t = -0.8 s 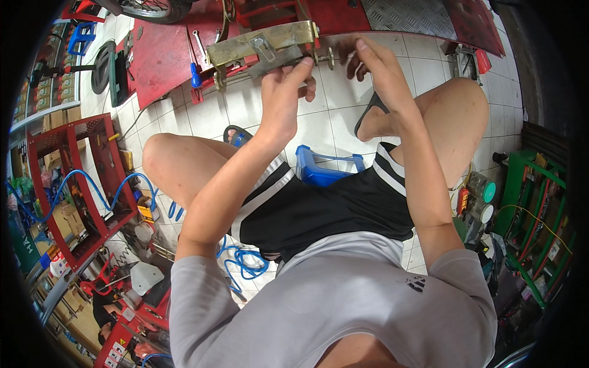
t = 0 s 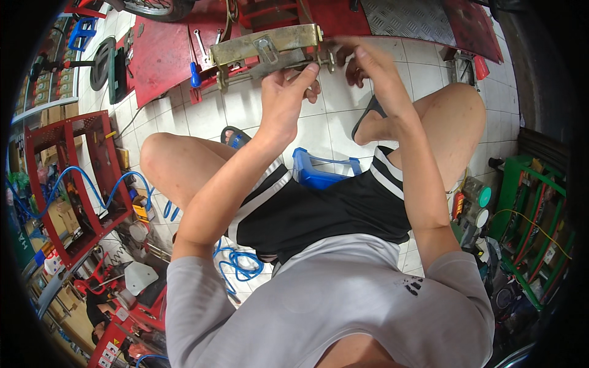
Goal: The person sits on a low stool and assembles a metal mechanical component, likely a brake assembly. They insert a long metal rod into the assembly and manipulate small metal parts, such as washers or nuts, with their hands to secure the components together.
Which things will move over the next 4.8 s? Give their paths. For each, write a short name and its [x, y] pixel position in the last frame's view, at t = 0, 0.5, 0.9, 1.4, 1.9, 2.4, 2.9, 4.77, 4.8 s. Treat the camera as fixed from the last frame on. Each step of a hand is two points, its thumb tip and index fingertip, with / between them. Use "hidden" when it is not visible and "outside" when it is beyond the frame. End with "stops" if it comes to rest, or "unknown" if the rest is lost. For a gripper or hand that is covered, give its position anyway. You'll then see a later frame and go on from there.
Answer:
brass-colored metal bracket assembly: [266, 50] [266, 50] [267, 50] [268, 50] [274, 48] [293, 45] [301, 64] [267, 49] [267, 49]
silver wrench: [218, 38] [218, 38] [218, 38] [218, 38] [218, 38] [218, 38] [218, 41] [241, 75] [241, 76]
left hand: [315, 64]/[313, 62] [322, 70]/[317, 64] [322, 71]/[321, 68] [320, 70]/[318, 66] [316, 80]/[316, 74] [257, 90]/[252, 90] [218, 52]/[212, 50] [227, 86]/[227, 81] [226, 86]/[226, 81]
right hand: [356, 47]/[340, 70] [357, 45]/[344, 75] [357, 47]/[343, 76] [354, 52]/[338, 73] [328, 70]/[333, 71] [338, 66]/[339, 59] [336, 72]/[344, 72] outside outside

